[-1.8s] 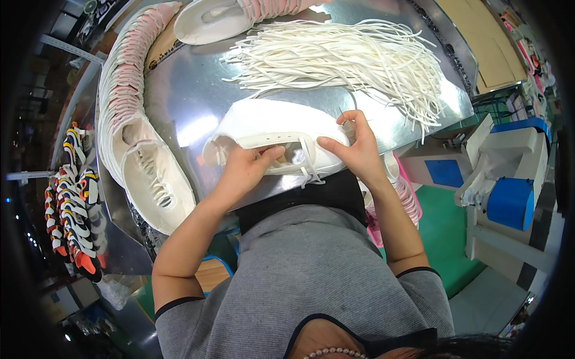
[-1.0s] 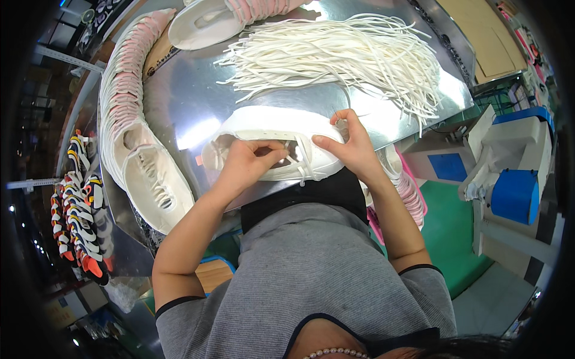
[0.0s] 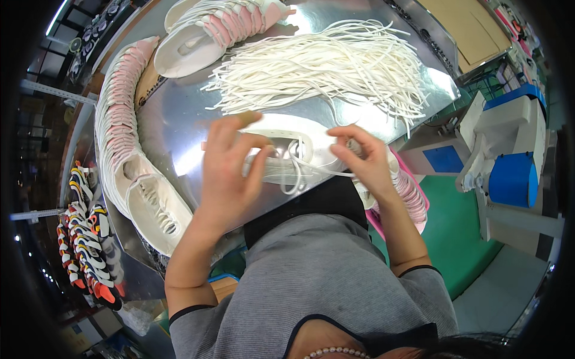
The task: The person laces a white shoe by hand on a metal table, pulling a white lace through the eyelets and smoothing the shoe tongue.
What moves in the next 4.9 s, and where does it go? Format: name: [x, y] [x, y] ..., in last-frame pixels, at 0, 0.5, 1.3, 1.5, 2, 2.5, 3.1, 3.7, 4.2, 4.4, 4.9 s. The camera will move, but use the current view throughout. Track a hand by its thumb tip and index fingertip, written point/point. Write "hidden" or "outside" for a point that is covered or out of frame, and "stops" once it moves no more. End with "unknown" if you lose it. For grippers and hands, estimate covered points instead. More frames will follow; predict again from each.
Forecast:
white shoe upper: [283, 148] [271, 165] [275, 161] [276, 163] [272, 166] [276, 172] [278, 163] [280, 166] [283, 171] [280, 171] [276, 183]
white shoelace: [295, 171] [302, 170] [302, 179] [304, 179] [305, 178] [207, 180] [293, 168] [291, 166] [290, 186] stops
small lacing awl: [353, 145] [312, 142] [305, 139] [303, 138] [298, 136] [295, 127] [301, 177] [303, 172] [304, 168] [305, 166] [294, 160]
left hand: [262, 149]/[261, 145] [275, 153]/[278, 165] [285, 158]/[279, 149] [288, 167]/[285, 160] [288, 167]/[284, 155] [120, 216]/[118, 200] [282, 184]/[270, 170] [294, 194]/[287, 186] [290, 199]/[280, 192] [293, 201]/[282, 192] [282, 178]/[264, 163]
right hand: [328, 153]/[329, 137] [297, 151]/[301, 138] [304, 160]/[311, 156] [299, 156]/[305, 153] [300, 141]/[300, 133] [298, 137]/[304, 126] [307, 184]/[307, 171] [291, 185]/[297, 174] [295, 185]/[292, 174] [292, 180]/[290, 169] [280, 167]/[280, 163]

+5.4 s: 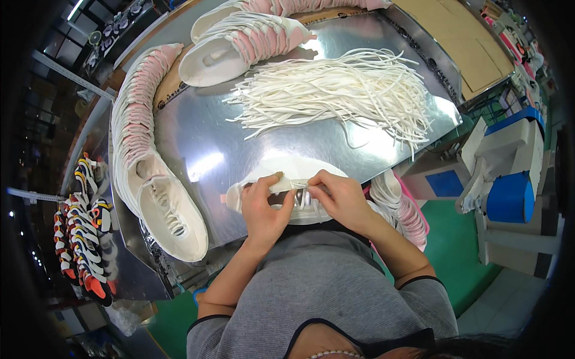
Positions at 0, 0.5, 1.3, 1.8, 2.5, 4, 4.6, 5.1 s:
white shoe upper: [287, 188] [282, 183] [283, 173] [285, 166] [276, 156] [296, 173] [295, 180] [293, 179]
white shoelace: [303, 197] [289, 184] [297, 174] [301, 168] [299, 166] [318, 178] [313, 185] [316, 191]
small lacing awl: [304, 185] [310, 185] [320, 186] [321, 183] [323, 171] [339, 185] [319, 199] [342, 192]
left hand: [290, 194]/[277, 179] [287, 185]/[277, 168] [291, 197]/[282, 182] [294, 191]/[288, 185] [292, 187]/[288, 185] [307, 195]/[296, 189] [308, 204]/[300, 200] [302, 206]/[301, 203]
right hand: [310, 191]/[315, 186] [295, 182]/[298, 173] [313, 193]/[322, 182] [317, 187]/[322, 180] [304, 175]/[302, 178] [330, 190]/[337, 178] [321, 201]/[326, 195] [343, 201]/[332, 182]

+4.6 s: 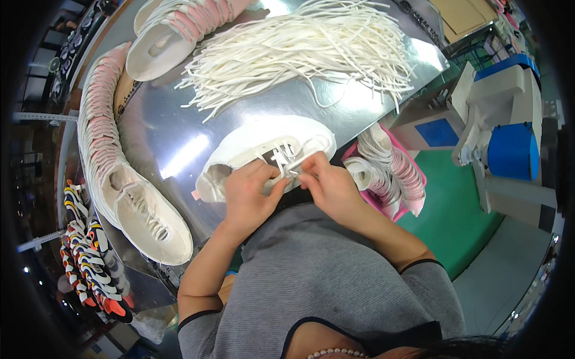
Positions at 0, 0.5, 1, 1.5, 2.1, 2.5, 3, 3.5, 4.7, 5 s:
white shoe upper: [266, 157] [262, 157] [260, 162] [259, 166] [257, 169] [257, 165] [255, 163] [255, 158] stops
white shoelace: [287, 159] [289, 167] [287, 176] [280, 168] [282, 168] [283, 172] [280, 169] [271, 159] stops
small lacing awl: [297, 173] [319, 165] [289, 141] [297, 139] [286, 137] [280, 157] [284, 146] [287, 135] [298, 172] [296, 174]
left hand: [286, 182]/[276, 178] [278, 185]/[276, 183] [278, 185]/[275, 182] [274, 183]/[258, 157] [272, 163]/[253, 146] [266, 167]/[249, 148] [270, 167]/[250, 145] [257, 157]/[232, 136] [251, 160]/[235, 137] [252, 170]/[234, 147]
right hand: [299, 175]/[305, 167] [322, 174]/[304, 155] [276, 155]/[270, 142] [283, 153]/[279, 148] [278, 148]/[278, 138] [286, 158]/[292, 154] [289, 155]/[293, 148] [281, 142]/[282, 130] [282, 178]/[282, 173] [279, 181]/[283, 173]

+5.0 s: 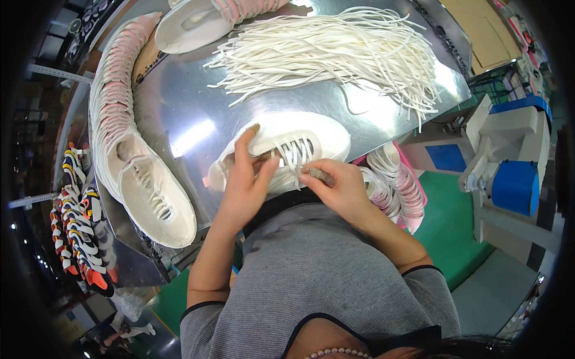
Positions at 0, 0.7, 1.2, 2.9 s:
white shoe upper: [280, 151] [274, 149] [271, 148] [273, 170]
white shoelace: [295, 157] [289, 147] [284, 142] [285, 164]
small lacing awl: [318, 174] [304, 169] [300, 154] [301, 129]
left hand: [276, 162]/[260, 136] [276, 176]/[269, 162] [281, 170]/[270, 160] [261, 182]/[271, 170]
right hand: [300, 178]/[305, 171] [292, 170]/[297, 161] [284, 160]/[286, 152] [296, 135]/[299, 126]

